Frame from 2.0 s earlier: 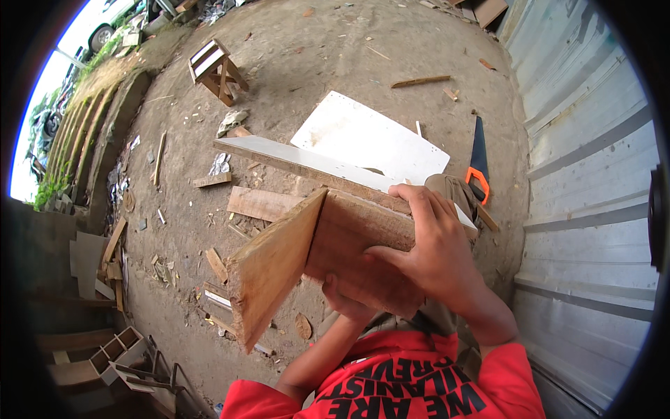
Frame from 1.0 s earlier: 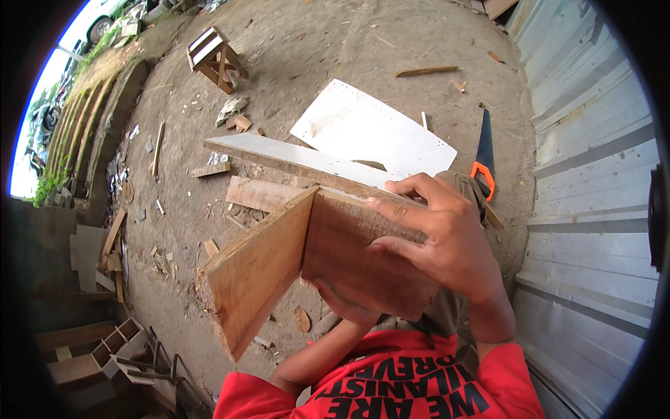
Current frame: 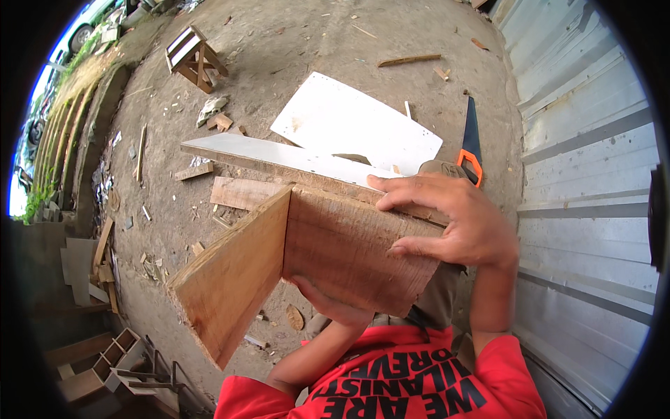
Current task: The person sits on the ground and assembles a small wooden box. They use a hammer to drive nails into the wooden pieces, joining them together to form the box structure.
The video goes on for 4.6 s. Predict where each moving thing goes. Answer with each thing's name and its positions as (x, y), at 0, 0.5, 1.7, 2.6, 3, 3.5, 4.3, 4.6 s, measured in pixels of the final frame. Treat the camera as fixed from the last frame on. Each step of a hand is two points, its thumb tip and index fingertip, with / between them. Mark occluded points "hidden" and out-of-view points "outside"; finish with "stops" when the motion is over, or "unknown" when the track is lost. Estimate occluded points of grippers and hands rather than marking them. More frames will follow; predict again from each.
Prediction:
partly built wooden box with white panel: (278, 225) (283, 227) (328, 135) (346, 141) (365, 135) (379, 131) (389, 111) (390, 111)
short brown wooden board: (358, 250) (361, 254) (383, 122) (376, 98) (394, 91) (412, 80) (412, 65) (410, 65)
left hand: (289, 275)/(314, 223) (291, 280)/(312, 229) (347, 111)/(352, 102) (275, 91)/(269, 65) (266, 61)/(325, 35) (401, 86)/(358, 26) (405, 53)/(354, 5) (404, 51)/(356, 7)
right hand: (401, 251)/(388, 204) (406, 259)/(394, 217) (416, 147)/(407, 109) (407, 154)/(393, 98) (427, 138)/(415, 88) (441, 120)/(434, 82) (451, 93)/(449, 66) (449, 93)/(447, 66)

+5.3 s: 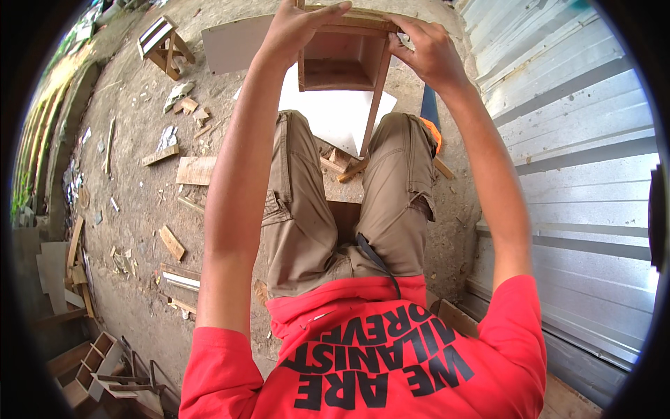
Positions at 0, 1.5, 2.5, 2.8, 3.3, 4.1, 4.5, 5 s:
partly built wooden box with white panel: (338, 58) (334, 61) (332, 63) (328, 62) (328, 62) (332, 61) (333, 66) (331, 70)
short brown wooden board: (356, 18) (349, 18) (344, 20) (339, 17) (344, 17) (347, 19) stops
left hand: (345, 7)/outside (337, 7)/outside (330, 9)/outside (330, 12)/outside (330, 16)/outside (333, 32)/outside (332, 33)/(284, 4) (328, 35)/(281, 9)
right hand: (387, 38)/(386, 18) (387, 37)/(380, 16) (384, 35)/(377, 16) (382, 38)/(374, 19) (381, 40)/(374, 21) (389, 44)/(379, 20) (394, 50)/(377, 27) (405, 53)/(374, 31)

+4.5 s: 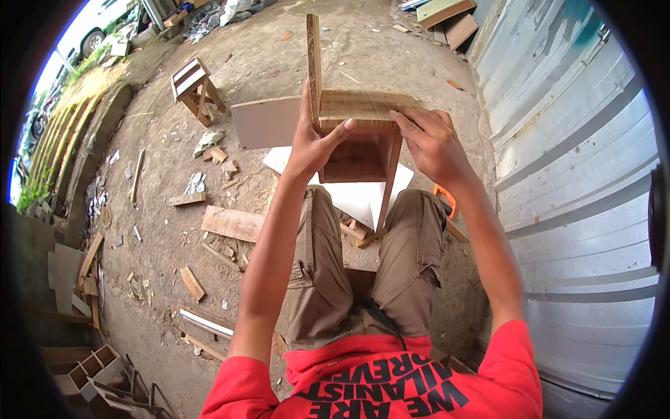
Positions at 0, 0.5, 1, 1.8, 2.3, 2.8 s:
short brown wooden board: (368, 107) (368, 110) (369, 110) (373, 108) (380, 99) (376, 109)
left hand: (356, 122)/(313, 83) (352, 123)/(310, 88) (353, 125)/(311, 87) (369, 142)/(318, 87) (369, 132)/(320, 84) (370, 128)/(320, 83)
right hand: (411, 136)/(396, 115) (421, 139)/(393, 119) (402, 146)/(395, 118) (413, 134)/(402, 109) (421, 119)/(413, 97) (414, 132)/(403, 107)

